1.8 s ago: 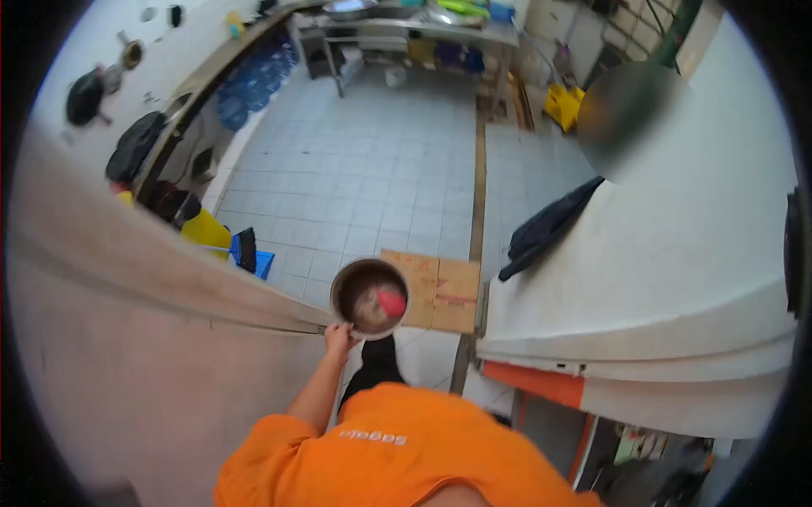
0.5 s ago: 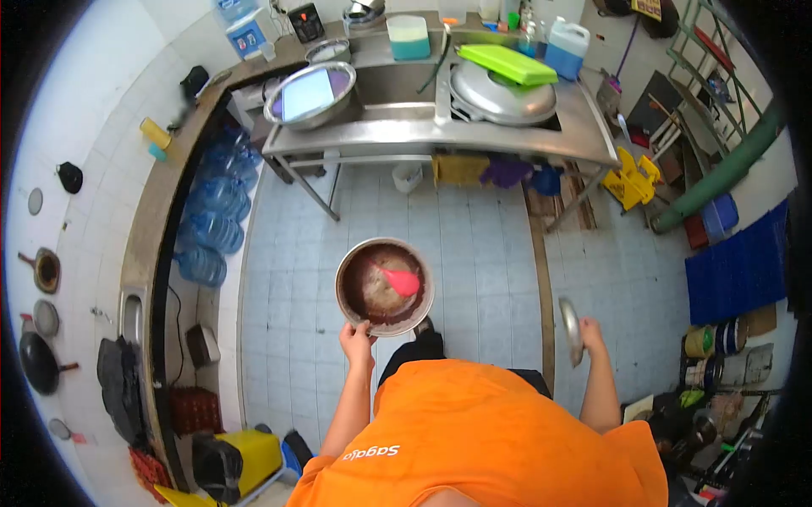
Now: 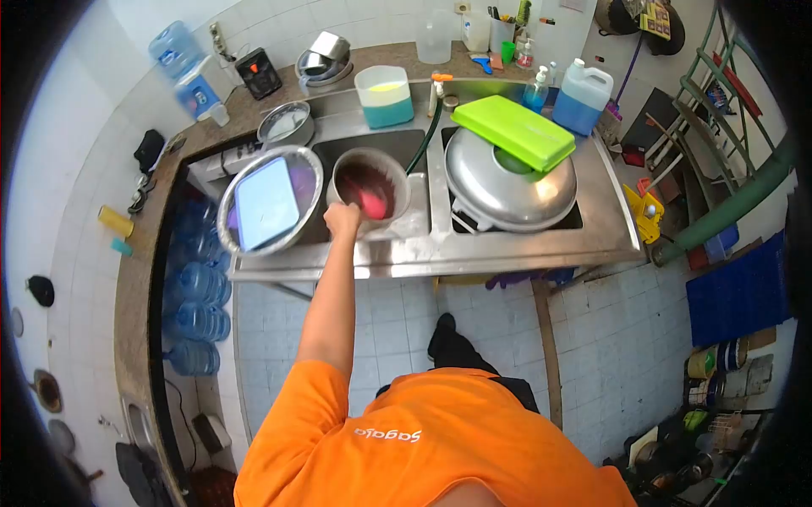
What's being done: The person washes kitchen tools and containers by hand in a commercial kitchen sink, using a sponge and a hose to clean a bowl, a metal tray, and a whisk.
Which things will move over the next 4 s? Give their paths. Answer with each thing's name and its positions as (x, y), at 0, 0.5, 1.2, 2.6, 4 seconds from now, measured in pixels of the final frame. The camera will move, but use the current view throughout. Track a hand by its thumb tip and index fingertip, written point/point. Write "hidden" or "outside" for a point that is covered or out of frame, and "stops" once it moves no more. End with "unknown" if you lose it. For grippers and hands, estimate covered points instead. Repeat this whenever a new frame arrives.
small steel pot: (369, 188) (400, 221) (408, 217) stops
small steel lid with black knob: (562, 405) (542, 363) (491, 390) (446, 417) (521, 220)
left hand: (351, 207)/(345, 210) (383, 184)/(372, 184) (445, 81)/(440, 88) (467, 85)/(462, 90) (401, 168)/(407, 181)
right hand: (545, 425)/(546, 431) (553, 366)/(548, 370) (504, 388)/(498, 400) (449, 424)/(443, 428) (543, 214)/(536, 206)

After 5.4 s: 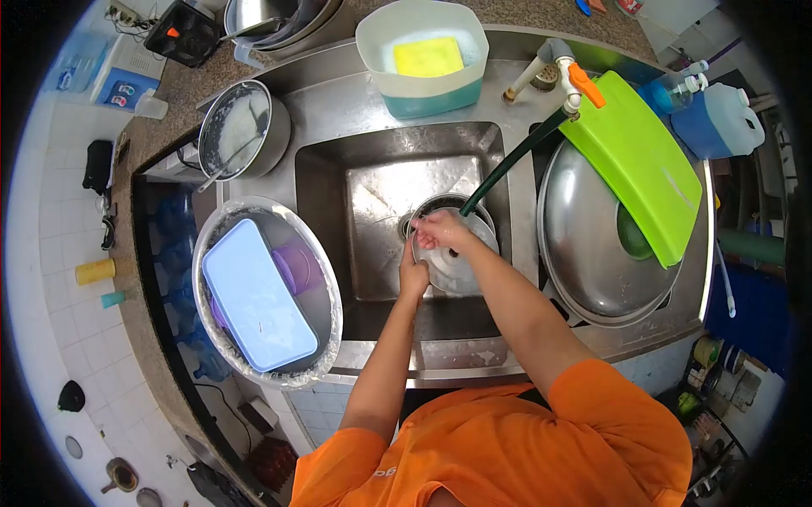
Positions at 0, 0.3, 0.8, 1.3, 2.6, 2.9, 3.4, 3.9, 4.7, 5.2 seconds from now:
small steel pot: (454, 222) (454, 222) (454, 222) (454, 222) hidden (450, 239) stops
small steel lid with black knob: (454, 253) (447, 252) (440, 244) (435, 238) (419, 241) outside outside stops
left hand: (422, 264)/(414, 234) (419, 265)/(408, 233) (411, 251)/(402, 234) (401, 249)/(394, 235) (410, 276)/(395, 270) (435, 242)/(432, 238) (444, 216)/(451, 215) (434, 207)/(449, 214) (458, 236)/(454, 227) (415, 403)/(402, 381)
right hand: (418, 217)/(422, 230) (417, 212)/(421, 224) (417, 243)/(418, 247) (424, 255)/(424, 258) (431, 259)/(437, 226) outside outside (461, 237)/(461, 231) (467, 244)/(477, 254) (442, 289)/(434, 274)

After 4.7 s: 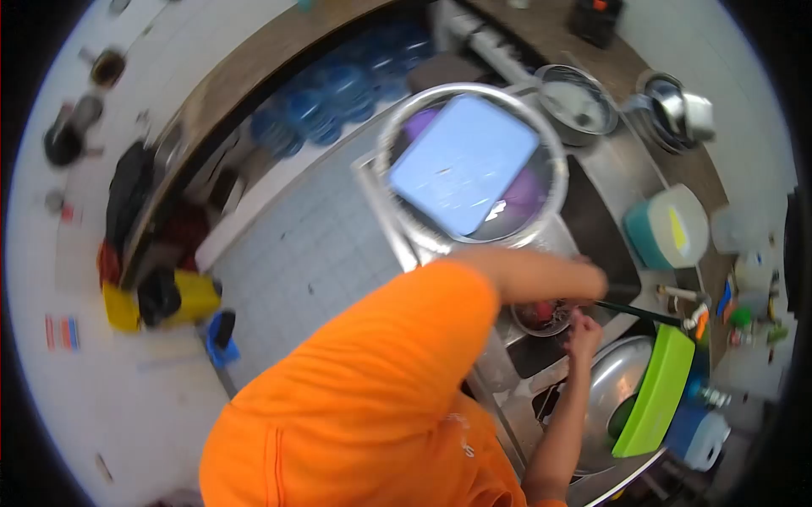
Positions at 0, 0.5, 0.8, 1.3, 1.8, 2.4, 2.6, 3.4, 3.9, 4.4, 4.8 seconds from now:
large domed steel lid: (615, 406) (615, 406) (615, 406) (615, 406) (615, 406) (615, 406) (615, 406) (615, 406) (609, 409) (616, 415) (644, 413)
lime green plastic tray: (656, 390) (656, 390) (656, 390) (656, 390) (656, 390) (656, 390) (656, 390) (656, 390) (656, 390) (659, 401) (668, 409)
left hand: (577, 305)/(579, 299) (534, 344)/(537, 324) (295, 388)/(302, 372) (260, 502)/(251, 493) (207, 487)/(203, 480) outside outside (376, 325)/(401, 308) (542, 398)/(560, 392) (601, 406)/(589, 405) (645, 404)/(642, 407)
right hand: (581, 313)/(576, 324) (577, 313)/(581, 302) (455, 383)/(456, 364) outside outside (311, 496)/(304, 485) (338, 467)/(333, 450) (545, 385)/(552, 379) (587, 454)/(585, 441) (597, 467)/(592, 452) (590, 461)/(593, 456)

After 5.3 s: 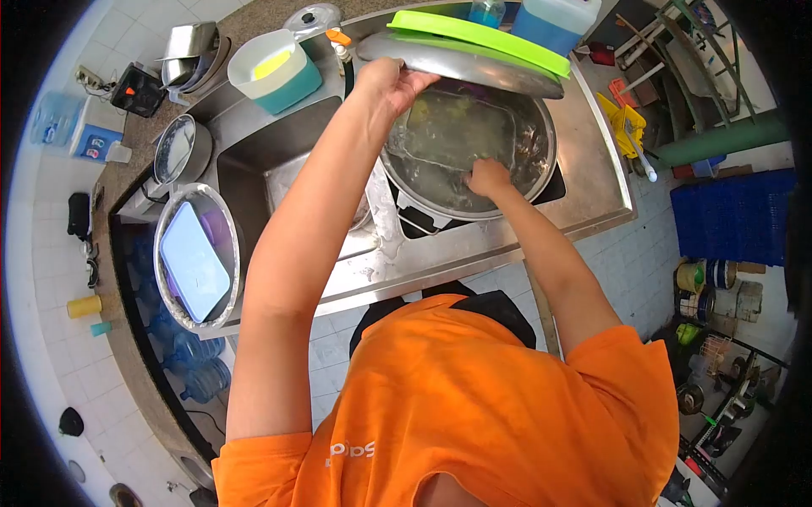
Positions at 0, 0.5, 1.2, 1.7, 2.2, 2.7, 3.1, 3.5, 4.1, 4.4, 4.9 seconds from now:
large domed steel lid: (459, 65) (464, 58) (460, 58) (458, 62) (460, 65) (456, 92) (448, 113) (445, 120) stops
lime green plastic tray: (480, 39) (480, 38) (479, 37) (479, 40) (478, 41) (474, 59) (463, 74) (454, 62) stops
steel wire whisk: hidden hidden hidden hidden hidden hidden (403, 211) (312, 214) (326, 170) (303, 182) (293, 195)
yellow sponge: (272, 63) (272, 63) (272, 63) (272, 63) (272, 63) (272, 63) (272, 63) (272, 63) (273, 72) (252, 150) (299, 159)
rectangular metal tray: (453, 131) (457, 131) (459, 131) (457, 115) (465, 112) hidden hidden hidden hidden hidden hidden
left hand: (401, 56)/(414, 53) (395, 48)/(407, 44) (396, 45)/(406, 40) (396, 48)/(407, 44) (402, 53)/(413, 48) (400, 103)/(411, 99) (384, 155)/(368, 150) (307, 199)/(314, 203) (320, 162)/(330, 164) (285, 167)/(299, 166) (279, 189)/(295, 207)
right hand: (466, 180)/(479, 176) (469, 175)/(469, 173) (464, 170)/(470, 168) (469, 156)/(470, 155) (440, 187)/(441, 182) (429, 175)/(434, 159) (414, 218)/(408, 197) (276, 142)/(270, 134) (272, 81)/(274, 79) (252, 152)/(244, 145) (283, 147)/(287, 154)

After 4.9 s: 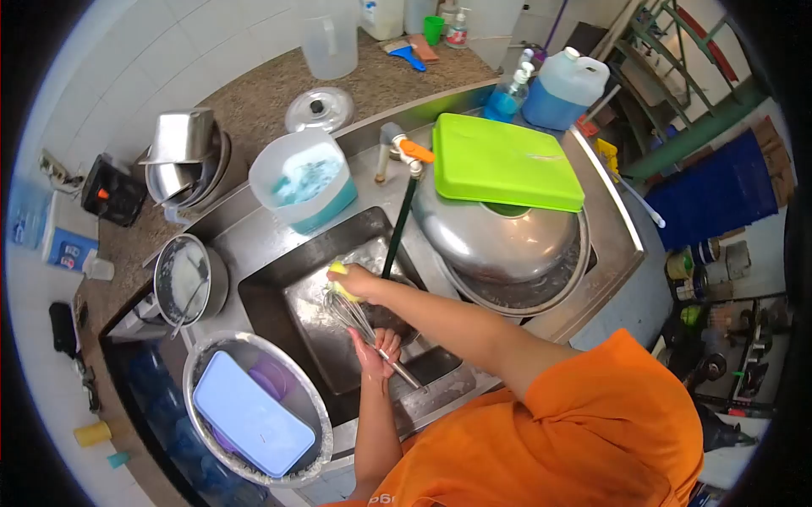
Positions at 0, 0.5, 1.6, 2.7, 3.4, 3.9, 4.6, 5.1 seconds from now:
steel wire whisk: (367, 332) (372, 311) (382, 320) (385, 317) (387, 299) (372, 298) (342, 306) (353, 300)
yellow sponge: (343, 281) (304, 191) (301, 181) stops
light blue rectangular plastic lid: (254, 413) (254, 413) (254, 413) (254, 413) (254, 413) (254, 413) (254, 413) (230, 438)
left hand: (346, 327)/(375, 344) (353, 298)/(367, 296) (368, 306)/(386, 316) (365, 299)/(385, 307) (387, 286)/(395, 288) (363, 285)/(376, 291) (367, 299)/(359, 291) (356, 293)/(355, 290)
right hand: (329, 274)/(333, 279) (290, 206)/(302, 172) (355, 278)/(352, 293) (353, 279)/(359, 263) (397, 313)/(394, 303) (415, 305)/(420, 312) (283, 420)/(284, 413) (221, 448)/(223, 443)

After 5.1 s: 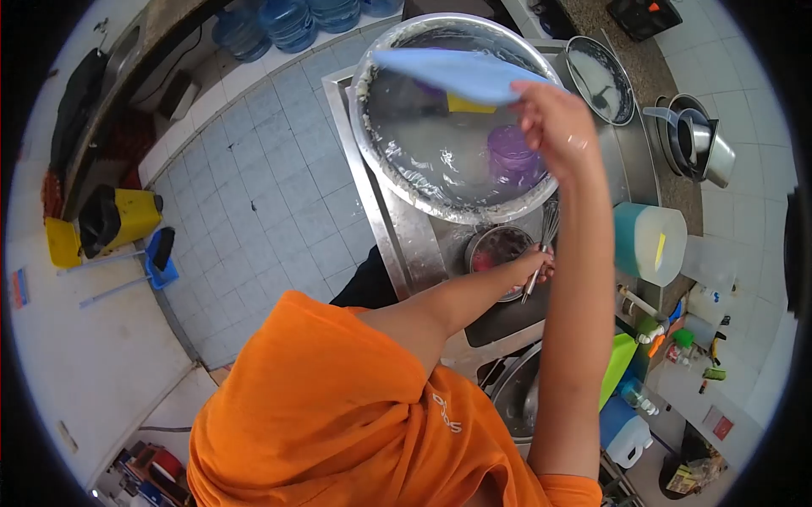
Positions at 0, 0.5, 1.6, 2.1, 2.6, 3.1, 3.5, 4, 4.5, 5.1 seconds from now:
steel wire whisk: (542, 248) (513, 259) (521, 252) (537, 258) (531, 257) (512, 264) (530, 282) (496, 364) (370, 482) (421, 491)
yellow sponge: (471, 103) (471, 103) (516, 265) (672, 245) (661, 254) (661, 254) (661, 254) (661, 254) hidden hidden
light blue rectangular plastic lid: (459, 74) (482, 46) (462, 113) (462, 113) (462, 113) (462, 113) (462, 113) hidden hidden hidden
left hand: (552, 256)/(550, 252) (526, 244)/(527, 258) (527, 246)/(529, 263) (548, 258)/(542, 267) (531, 257)/(528, 254) (527, 254)/(517, 271) (539, 259)/(536, 267) (527, 243)/(525, 258) (436, 480)/(444, 470) (411, 490)/(418, 485)
right hand: (523, 90)/(515, 90) (499, 89)/(508, 76) (527, 267)/(531, 261) (679, 253)/(685, 247) (531, 244)/(527, 249) (540, 254)/(529, 249) (534, 301)/(539, 297) (454, 385)/(463, 377) (361, 477)/(361, 473) outside

